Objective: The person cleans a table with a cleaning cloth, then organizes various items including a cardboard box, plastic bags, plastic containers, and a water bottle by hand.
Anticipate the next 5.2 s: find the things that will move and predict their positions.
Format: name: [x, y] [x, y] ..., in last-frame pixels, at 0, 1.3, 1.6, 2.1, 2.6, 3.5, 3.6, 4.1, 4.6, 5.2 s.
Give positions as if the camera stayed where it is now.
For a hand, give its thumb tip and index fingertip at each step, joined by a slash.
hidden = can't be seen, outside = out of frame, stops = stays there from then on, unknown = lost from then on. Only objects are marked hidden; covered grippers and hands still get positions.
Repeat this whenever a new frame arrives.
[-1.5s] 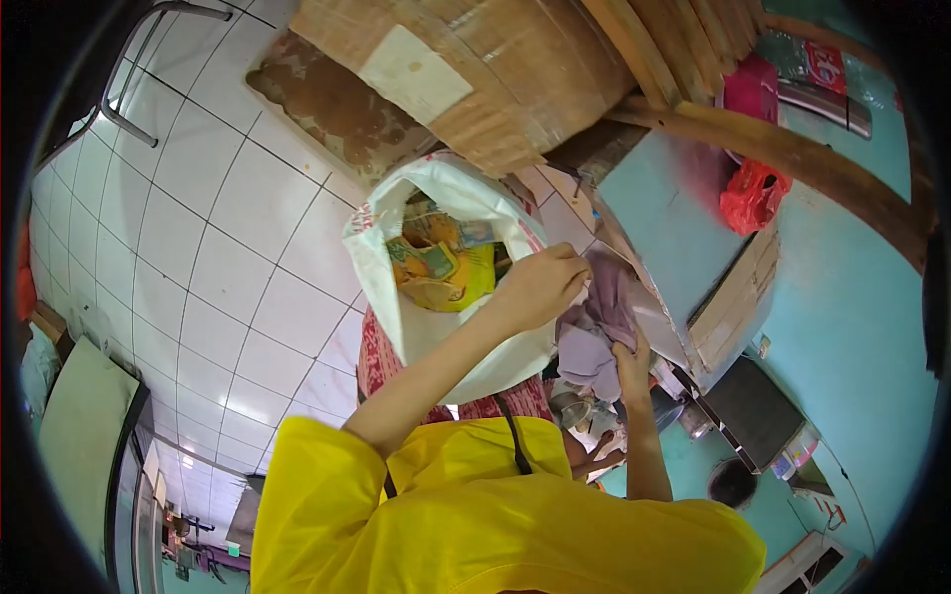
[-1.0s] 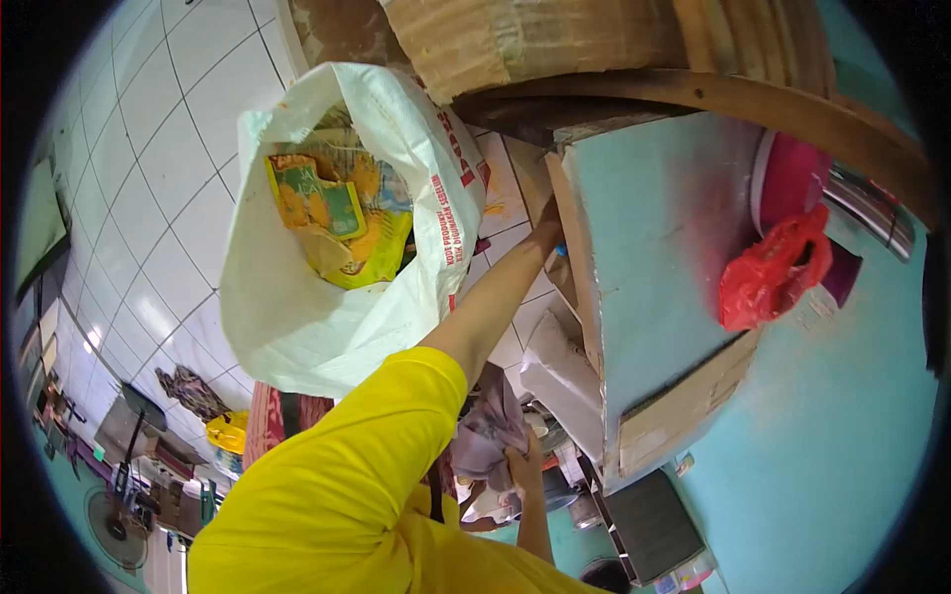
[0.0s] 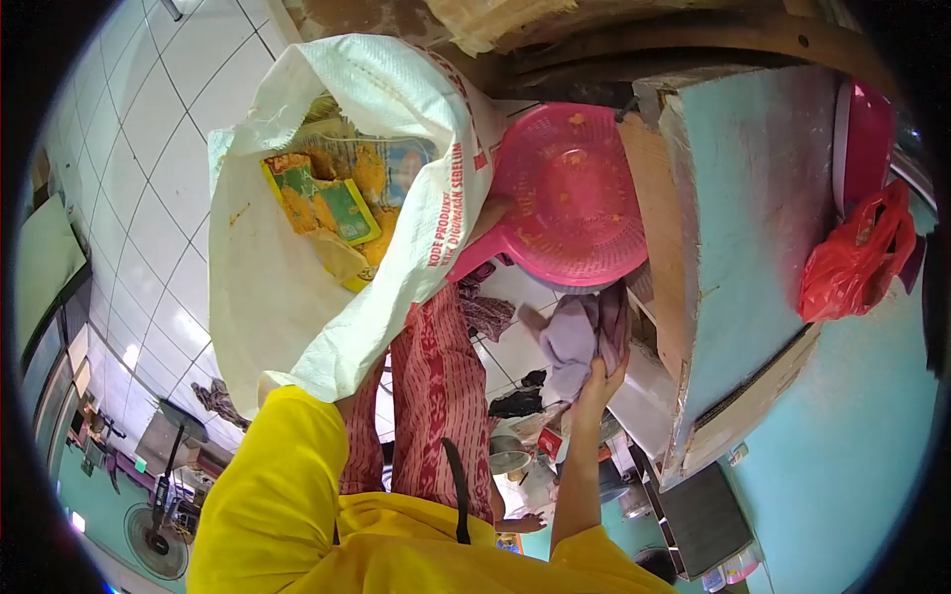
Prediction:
lilac cleaning cloth: [582, 339] [579, 165] [578, 149] [609, 230] [635, 215] [606, 208] [585, 233] [522, 328] [510, 358] [477, 433]
pink colander with blue bowl: [572, 193] [460, 355] [468, 350] [502, 342] [500, 340] [498, 362] [514, 332] [551, 246] [524, 375] [272, 370]
white woven sack: [345, 215] [345, 215] [345, 215] [345, 215] [345, 215] [345, 215] [345, 215] [345, 215] [345, 215] [369, 165]
stained paper sheet: hidden [482, 274] [487, 268] [517, 264] [521, 264] [537, 285] [536, 240] [575, 165] [600, 282] hidden
left hand: [508, 206]/[501, 148] [396, 334]/[408, 304] [407, 330]/[417, 300] [421, 339]/[422, 297] [416, 346]/[416, 299] [424, 346]/[422, 295] [434, 338]/[429, 296] [494, 238]/[485, 215] [465, 374]/[460, 342] [196, 381]/[172, 337]
right hand: [594, 358]/[622, 341] [588, 217]/[601, 187] [576, 168]/[586, 140] [631, 207]/[647, 188] [638, 202]/[653, 182] [610, 231]/[610, 226] [585, 248]/[593, 235] [536, 374]/[546, 339] [550, 385]/[582, 353] [456, 399]/[440, 364]

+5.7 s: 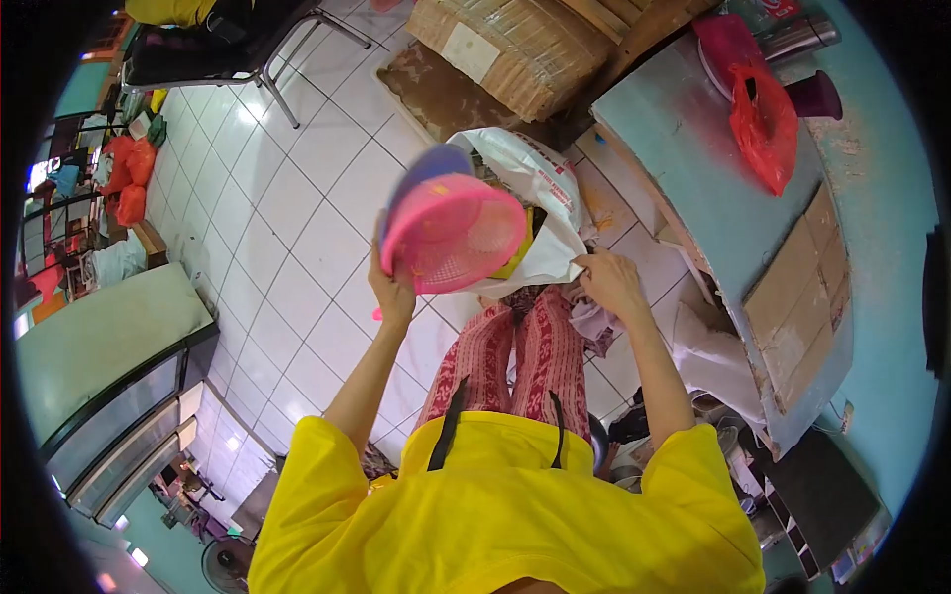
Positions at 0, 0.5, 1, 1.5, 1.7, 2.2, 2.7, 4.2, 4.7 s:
lilac cleaning cloth: [594, 318] [589, 318] [592, 307] [556, 195] [544, 212] [549, 258] [663, 426] [718, 325] [754, 225]
pink colander with blue bowl: [453, 230] [466, 221] [360, 195] [326, 291] [325, 302] [381, 244] [593, 293] hidden hidden
white woven sack: [517, 208] [517, 208] [494, 208] stops
stained paper sheet: hidden hidden [490, 223] [478, 217] [475, 207] [528, 195] [599, 287] hidden hidden
left hand: [399, 257]/[390, 218] [424, 254]/[445, 228] [347, 246]/[331, 229] [340, 329]/[335, 319] [332, 343]/[322, 332] [360, 306]/[331, 281] [534, 307]/[530, 258] [626, 186]/[617, 177] [633, 189]/[632, 194]
right hand: [586, 272]/[581, 265] [583, 269]/[579, 260] [596, 265]/[594, 261] [499, 217]/[500, 216] [499, 233]/[502, 233] [577, 219]/[574, 218] [681, 405]/[692, 354] [705, 348]/[704, 334] [730, 233]/[751, 211]

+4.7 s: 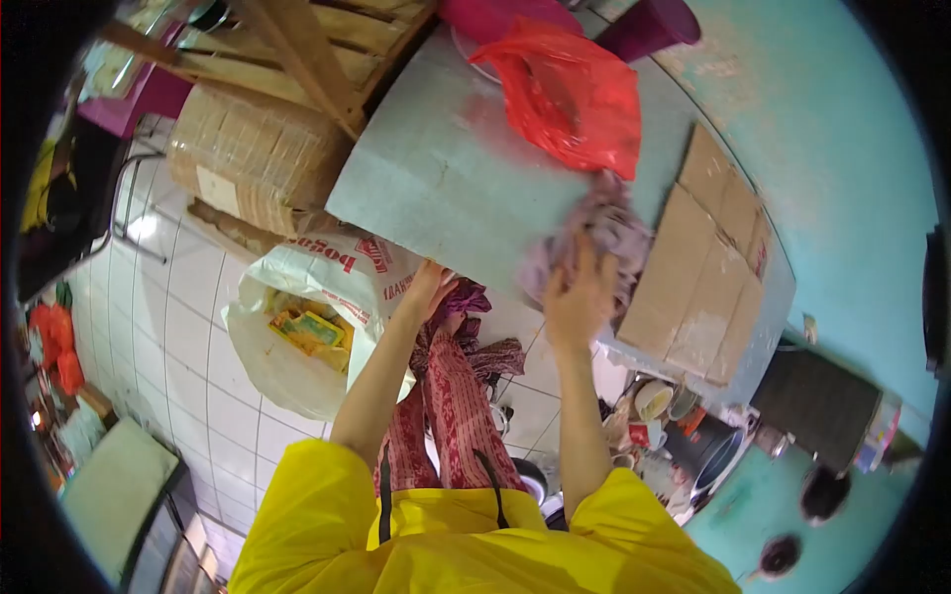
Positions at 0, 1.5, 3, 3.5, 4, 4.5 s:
lilac cleaning cloth: [591, 249] [446, 175] stops
flattened cardboard box: [701, 260] [708, 267] [754, 425] [808, 431] [710, 269] [733, 274]
left hand: [442, 247]/[450, 244] [647, 272]/[661, 238] [427, 413]/[419, 407] [414, 413]/[406, 405] [501, 219]/[505, 208] [559, 49]/[556, 52]
right hand: [561, 272]/[584, 232] [710, 372]/[702, 372] [734, 540]/[732, 522] [760, 549]/[761, 535] [727, 372]/[722, 358] [744, 248]/[752, 229]

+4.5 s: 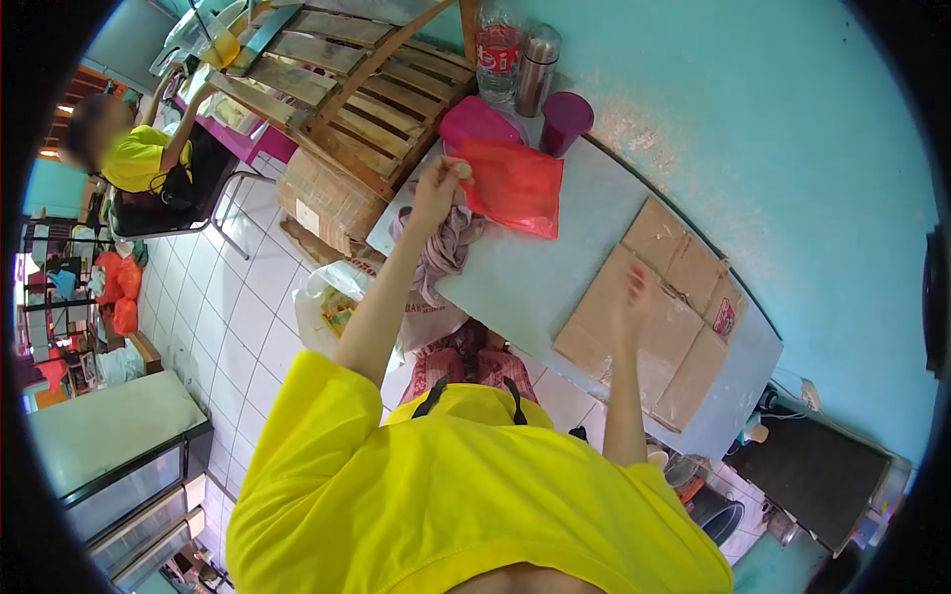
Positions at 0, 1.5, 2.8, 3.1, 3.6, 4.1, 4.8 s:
red plastic bag: [513, 187] [561, 222] [551, 225] [553, 237] [568, 236] [563, 237] [537, 204]
pink lunch box on a plate: [480, 126] [480, 126] [480, 126] [480, 126] [464, 145] [385, 120] [380, 109]
left hand: [459, 166]/[462, 166] [567, 179]/[567, 166] [479, 178]/[465, 173] [464, 171]/[446, 167] [457, 183]/[449, 177] [402, 144]/[402, 141] [492, 185]/[493, 170]
right hand: [622, 279]/[634, 264] [570, 277]/[571, 265] [582, 205]/[573, 209] [589, 216]/[577, 222] [598, 210]/[588, 214] [584, 212]/[578, 213] [580, 176]/[584, 184]

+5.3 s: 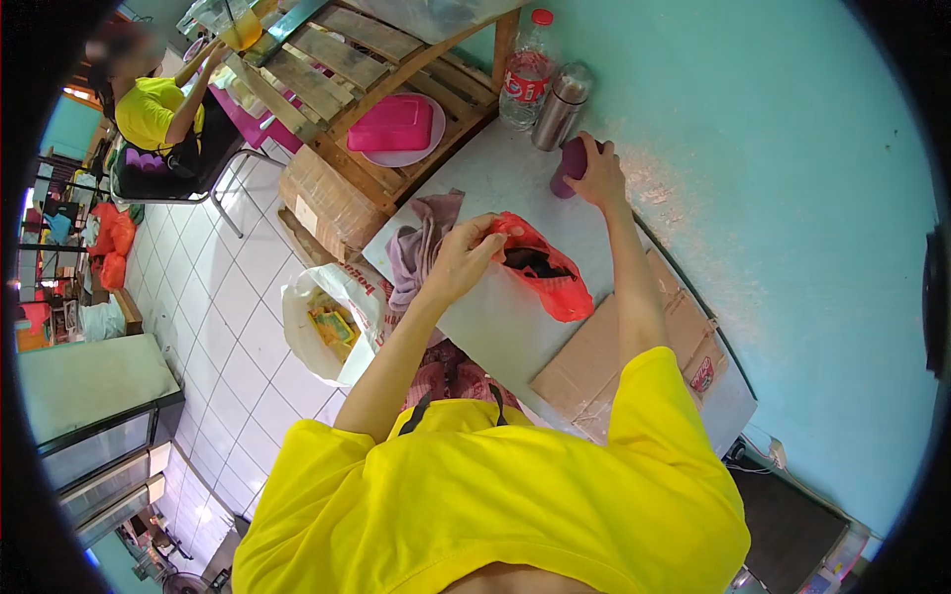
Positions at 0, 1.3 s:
purple cup lid: [580, 157] [642, 198]
left hand: [503, 236]/[510, 228] [518, 257]/[518, 228]
right hand: [568, 180]/[583, 135] [630, 195]/[634, 182]

